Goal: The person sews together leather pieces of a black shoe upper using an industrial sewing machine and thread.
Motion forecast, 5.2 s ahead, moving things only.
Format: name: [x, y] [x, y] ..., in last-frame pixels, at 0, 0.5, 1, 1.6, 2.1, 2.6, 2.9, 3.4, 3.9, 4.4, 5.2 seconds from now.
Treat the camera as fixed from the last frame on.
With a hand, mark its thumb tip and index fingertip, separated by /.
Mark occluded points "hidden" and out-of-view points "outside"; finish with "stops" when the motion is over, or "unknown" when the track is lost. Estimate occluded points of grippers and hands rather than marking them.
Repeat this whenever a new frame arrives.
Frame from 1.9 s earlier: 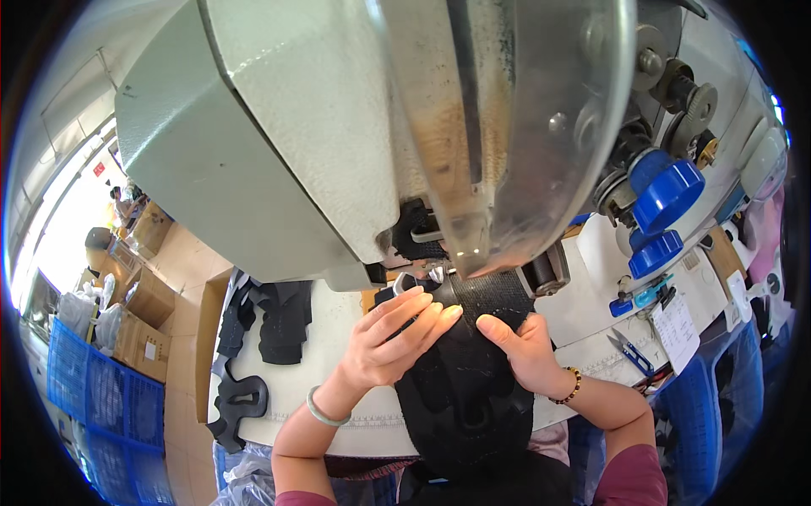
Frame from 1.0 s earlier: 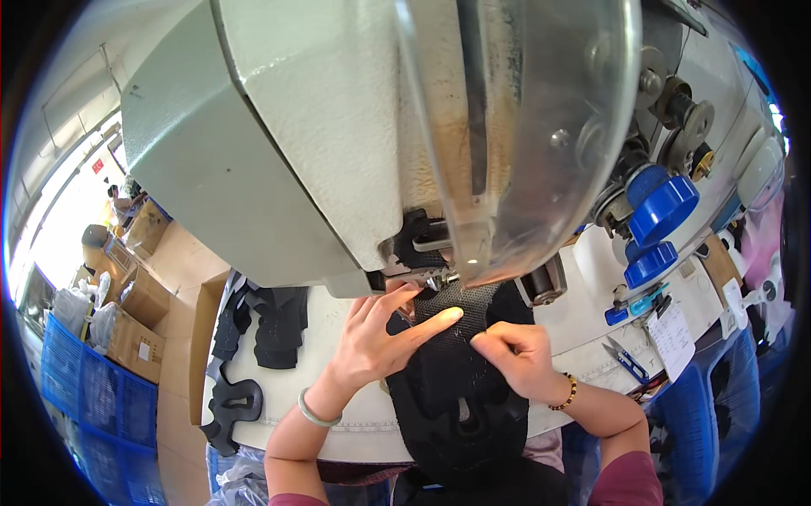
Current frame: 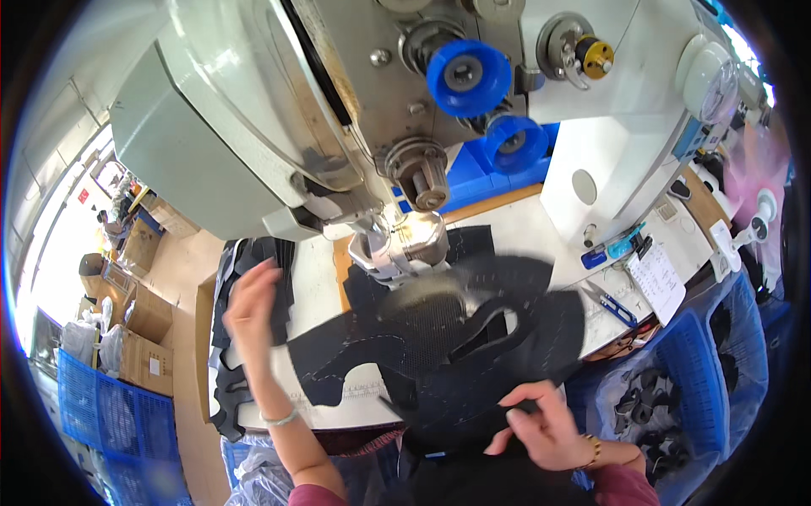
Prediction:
black mesh shoe upper: [437, 335] [413, 367] [408, 361] [439, 352] [433, 306] [422, 319] [418, 314] [426, 306] [428, 273] [423, 269] [422, 249]
black leather overlay piece: [232, 392] [237, 395] [181, 446] [377, 306] [461, 295] [445, 309] [439, 314] [443, 313] [447, 293] [426, 289] [413, 273]
left hand: [269, 285]/[274, 272] [215, 367]/[210, 376] [138, 417]/[160, 414] [391, 328]/[362, 320] [388, 299]/[374, 276] [370, 299]/[352, 294] [364, 302]/[350, 295] [361, 304]/[343, 294] [376, 291]/[347, 270] [378, 287]/[367, 266] [381, 274]/[375, 260]
right hand: [513, 418]/[503, 395] [433, 369]/[425, 331] [412, 340]/[411, 314] [417, 318]/[414, 301] [473, 338]/[484, 320] [456, 329]/[472, 325] [448, 340]/[468, 334] [441, 343]/[464, 333] [454, 320]/[471, 307] [453, 306]/[437, 293] [443, 272]/[453, 258]

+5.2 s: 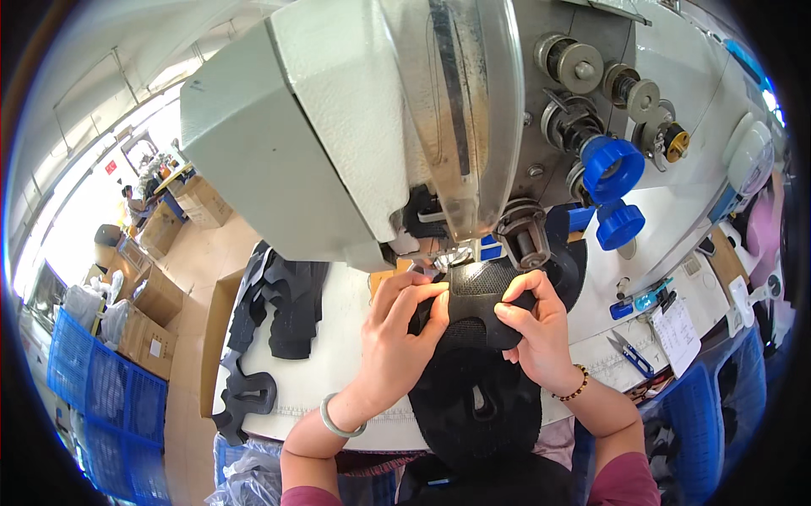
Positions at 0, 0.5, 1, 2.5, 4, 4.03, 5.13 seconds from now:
black mesh shoe upper: [484, 285] [482, 285] [483, 286] [506, 315] [500, 322] stops
black leather overlay piece: [479, 307] [481, 297] [477, 307] [481, 334] [461, 326] [459, 325] [453, 335]
left hand: [441, 302]/[438, 288] [447, 296]/[447, 281] [444, 305]/[445, 292] [415, 325]/[446, 298] [516, 367]/[500, 377] [512, 367]/[496, 375] [421, 320]/[421, 344]
right hand: [500, 309]/[510, 297] [509, 288]/[519, 278] [499, 296]/[519, 289] [535, 340]/[549, 335] [521, 343]/[507, 323] [521, 344]/[508, 324] [528, 346]/[520, 330]

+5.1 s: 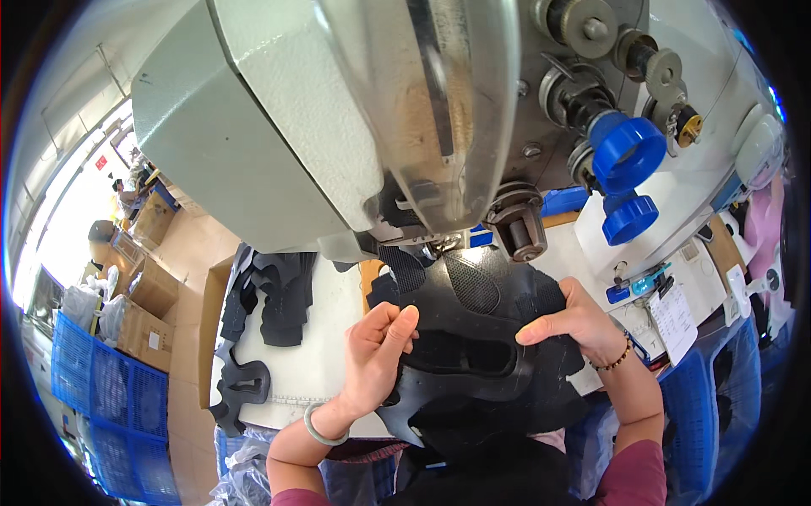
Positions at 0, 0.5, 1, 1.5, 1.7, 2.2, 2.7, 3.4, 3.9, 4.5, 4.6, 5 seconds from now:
black mesh shoe upper: [488, 316] [485, 304] [481, 300] [472, 298] [476, 295] [463, 294] [445, 300] [442, 298] [448, 292] [455, 298] stops
black leather overlay piece: [444, 326] [444, 313] [443, 304] [444, 309] [438, 305] [430, 298] [418, 285] [417, 274] [417, 267] [371, 280] stops
left hand: [410, 311]/[410, 335] [402, 291]/[403, 316] [399, 268]/[397, 296] [427, 321]/[423, 285] [425, 349]/[433, 298] [421, 326]/[422, 278] [400, 307]/[416, 283] [401, 293]/[412, 280] [409, 292]/[417, 277] [415, 304]/[422, 280] [412, 307]/[420, 280] [400, 303]/[414, 287]
right hand: [520, 339]/[513, 322] [508, 333]/[506, 316] [498, 319]/[495, 295] [470, 324]/[466, 305] [453, 325]/[449, 306] [437, 303]/[433, 288] [439, 292]/[433, 288] [449, 307]/[438, 313] [459, 292]/[451, 299] [478, 273]/[475, 279] [479, 270]/[478, 268] [479, 315]/[467, 308]

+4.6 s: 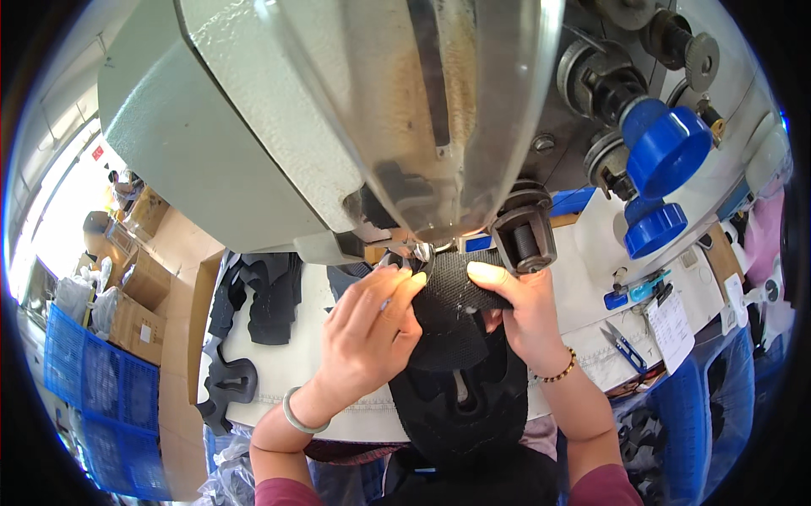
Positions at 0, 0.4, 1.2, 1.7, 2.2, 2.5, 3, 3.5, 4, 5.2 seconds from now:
black mesh shoe upper: [450, 299] [447, 304] [454, 300] [451, 297] [442, 304] [437, 302] [429, 312] [434, 314] [443, 323] [441, 305]
black leather overlay piece: [357, 278] [362, 276] [352, 286] [386, 304] [382, 329] [386, 331] [395, 339] [413, 338] [414, 321] [415, 310]
left hand: [404, 307]/[414, 279] [392, 303]/[408, 286] [400, 318]/[416, 280] [402, 313]/[412, 284] [376, 312]/[409, 287] [375, 306]/[412, 279] [378, 307]/[415, 276] [388, 323]/[414, 275] [414, 320]/[424, 277] [420, 339]/[437, 324]
right hand: [477, 270]/[476, 268] [476, 319]/[463, 309] [422, 336]/[415, 325] [436, 318]/[426, 314] [416, 328]/[413, 336] [427, 322]/[422, 340] [429, 324]/[421, 359] [444, 320]/[426, 337] [452, 295]/[439, 306] [520, 296]/[537, 314]

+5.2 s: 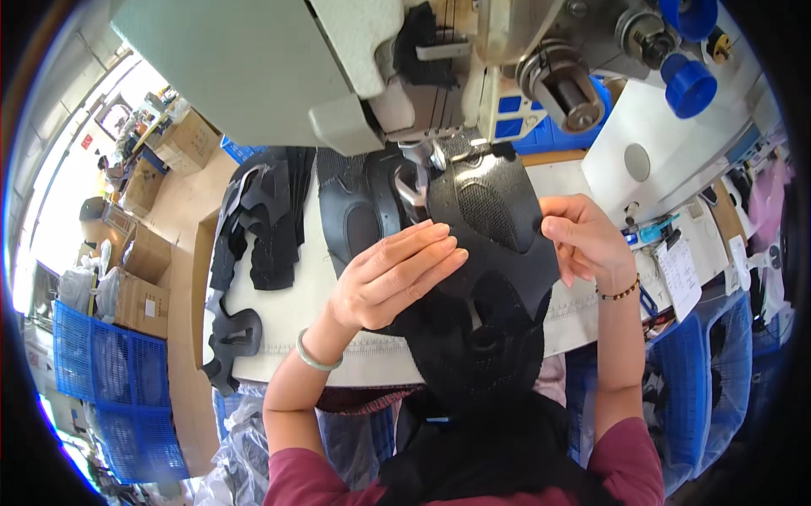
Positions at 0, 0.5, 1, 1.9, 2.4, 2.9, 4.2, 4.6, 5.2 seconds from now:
black mesh shoe upper: [456, 228] [464, 229] [471, 216] [470, 224] [471, 225] [454, 227] [444, 206] [443, 208] [448, 194]
black leather overlay piece: [428, 234] [433, 228] [442, 217] [463, 224] [463, 227] [454, 234] [447, 202] [450, 205] [453, 191]
left hand: [435, 266]/[453, 247] [428, 270]/[445, 257] [426, 252]/[452, 248] [425, 233]/[440, 214] [432, 234]/[443, 212] [412, 222]/[416, 197] [436, 255]/[461, 238] [448, 256]/[467, 242] [431, 234]/[461, 215]
right hand: [537, 218]/[554, 240] [525, 224]/[551, 240] [525, 199]/[547, 220] [510, 201]/[509, 182] [513, 201]/[513, 189] [505, 203]/[508, 229] [521, 174]/[512, 192] [505, 165]/[498, 173] [504, 162]/[503, 146]

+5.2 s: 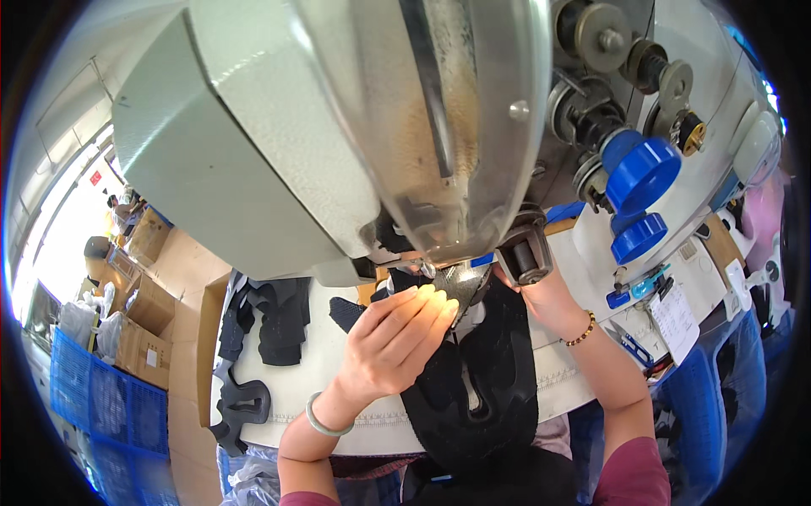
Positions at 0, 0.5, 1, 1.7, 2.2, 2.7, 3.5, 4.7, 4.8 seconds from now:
black mesh shoe upper: [437, 288] [444, 277] [467, 276] [521, 303] [522, 293] [527, 286] [186, 217] hidden hidden
black leather overlay piece: [441, 285] [447, 274] [460, 277] [488, 290] [488, 282] [492, 276] [167, 204] hidden hidden
black mesh shoe upper: [473, 386] [473, 386] [473, 386] [473, 386] [473, 386] [473, 386] [473, 386] [442, 391] [434, 394]
left hand: [423, 326]/[448, 309] [439, 308]/[440, 288] [430, 304]/[438, 288] [434, 304]/[414, 281] [431, 295]/[408, 271] [365, 251]/[369, 238] [190, 226]/[198, 229] [374, 389]/[351, 362] [348, 379]/[338, 353]
right hand: [488, 252]/[488, 235] [502, 243]/[496, 253] [521, 255]/[500, 259] [493, 311]/[465, 324] [491, 298]/[466, 311] [490, 299]/[472, 313] [518, 286]/[504, 296] [428, 366]/[434, 358] [422, 352]/[426, 349]

